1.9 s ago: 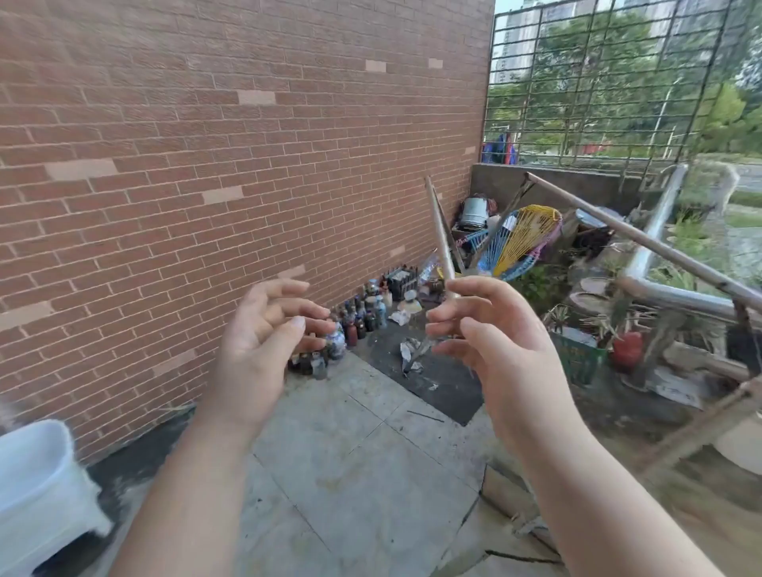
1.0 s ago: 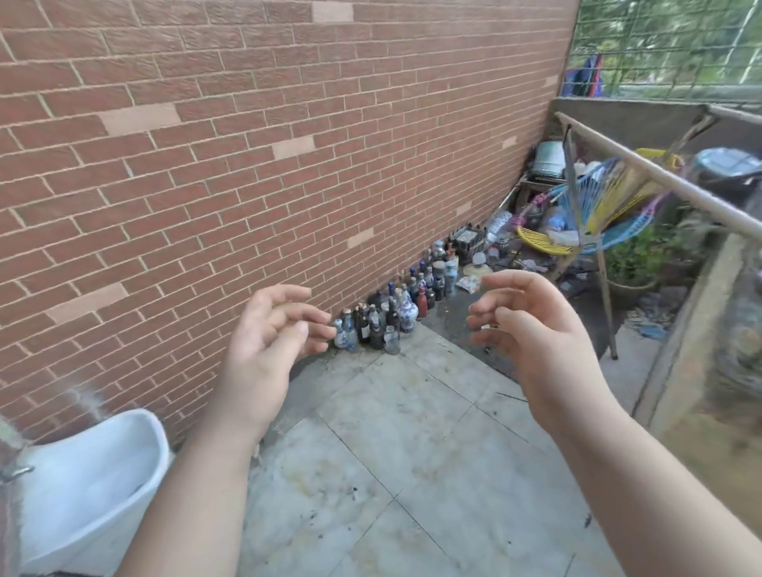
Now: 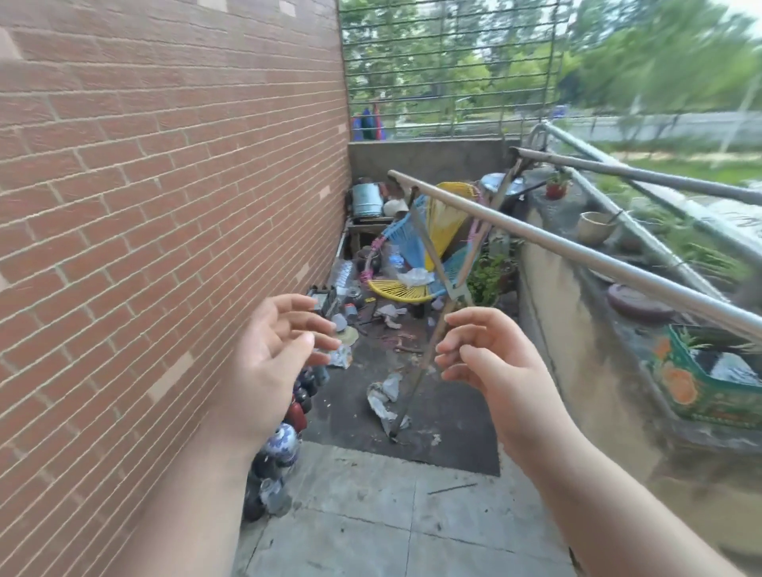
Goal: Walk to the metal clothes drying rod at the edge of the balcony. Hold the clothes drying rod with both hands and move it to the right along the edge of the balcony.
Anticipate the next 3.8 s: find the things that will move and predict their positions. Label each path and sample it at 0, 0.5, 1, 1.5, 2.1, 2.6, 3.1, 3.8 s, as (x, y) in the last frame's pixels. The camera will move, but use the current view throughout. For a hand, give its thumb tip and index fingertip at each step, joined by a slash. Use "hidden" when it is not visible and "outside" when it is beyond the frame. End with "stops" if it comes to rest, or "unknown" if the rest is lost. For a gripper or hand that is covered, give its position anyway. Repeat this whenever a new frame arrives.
metal clothes drying rack: (607, 265) (607, 265) (607, 265) (628, 274) (649, 205) (628, 180) (642, 256) hidden
left hand: (304, 331)/(314, 303) (429, 260)/(442, 249) (530, 231)/(547, 262) (545, 201)/(552, 212) (570, 149)/(554, 164) (582, 129)/(555, 137) (644, 168)/(579, 174) unknown
right hand: (467, 353)/(446, 323) (551, 313)/(540, 289) (710, 311)/(698, 313) outside outside outside/(737, 206) unknown

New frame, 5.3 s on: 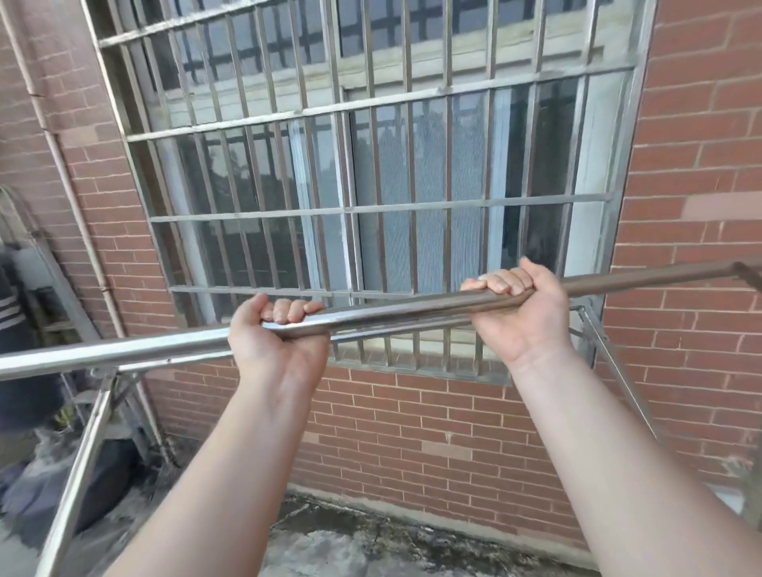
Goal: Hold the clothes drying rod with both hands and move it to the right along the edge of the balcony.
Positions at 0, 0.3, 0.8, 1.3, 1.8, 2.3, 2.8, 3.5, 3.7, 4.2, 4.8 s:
metal clothes drying rack: (399, 312) (396, 288) (439, 261) (369, 253) (239, 259) (223, 249) (243, 241) (253, 277) (250, 279) (223, 295) (191, 325)
left hand: (273, 294)/(264, 318) (290, 274)/(283, 294) (349, 239)/(343, 252) (294, 227)/(282, 240) (196, 234)/(181, 246) (183, 226)/(170, 239) (197, 225)/(187, 238) (213, 262)/(204, 274) (210, 263)/(200, 276) (184, 277)/(172, 291) (144, 300)/(129, 318)
right hand: (513, 260)/(530, 285) (510, 236)/(522, 259) (544, 233)/(551, 252) (455, 235)/(456, 255) (307, 242)/(305, 262) (281, 229)/(283, 249) (301, 217)/(303, 236) (314, 260)/(313, 277) (310, 262)/(309, 278) (291, 280)/(286, 297) (263, 307)/(258, 326)

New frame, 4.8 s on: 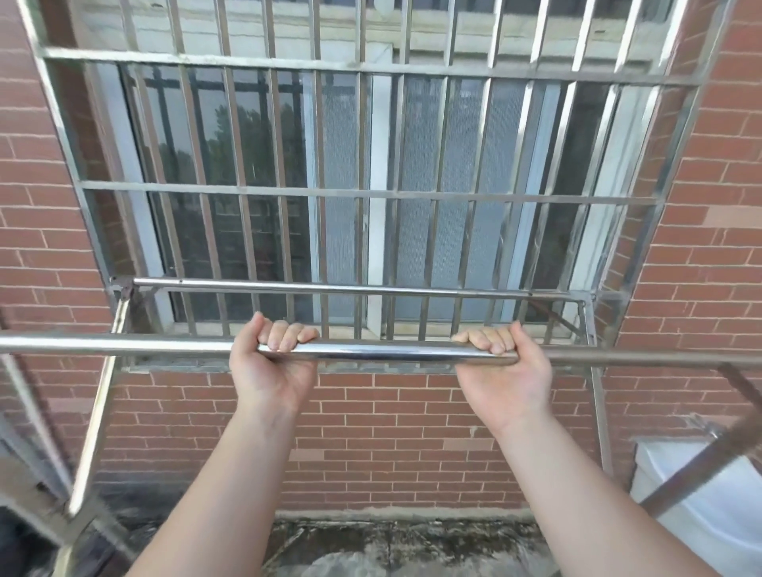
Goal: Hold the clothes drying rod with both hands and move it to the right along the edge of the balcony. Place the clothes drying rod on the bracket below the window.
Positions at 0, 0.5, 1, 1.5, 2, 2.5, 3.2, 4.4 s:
metal clothes drying rack: (387, 351) (392, 502) outside outside outside outside outside outside
left hand: (271, 316)/(262, 347) (211, 449)/(196, 503) outside outside (0, 559)/outside outside outside outside
right hand: (504, 322)/(513, 348) (566, 462)/(566, 496) outside outside outside outside outside outside

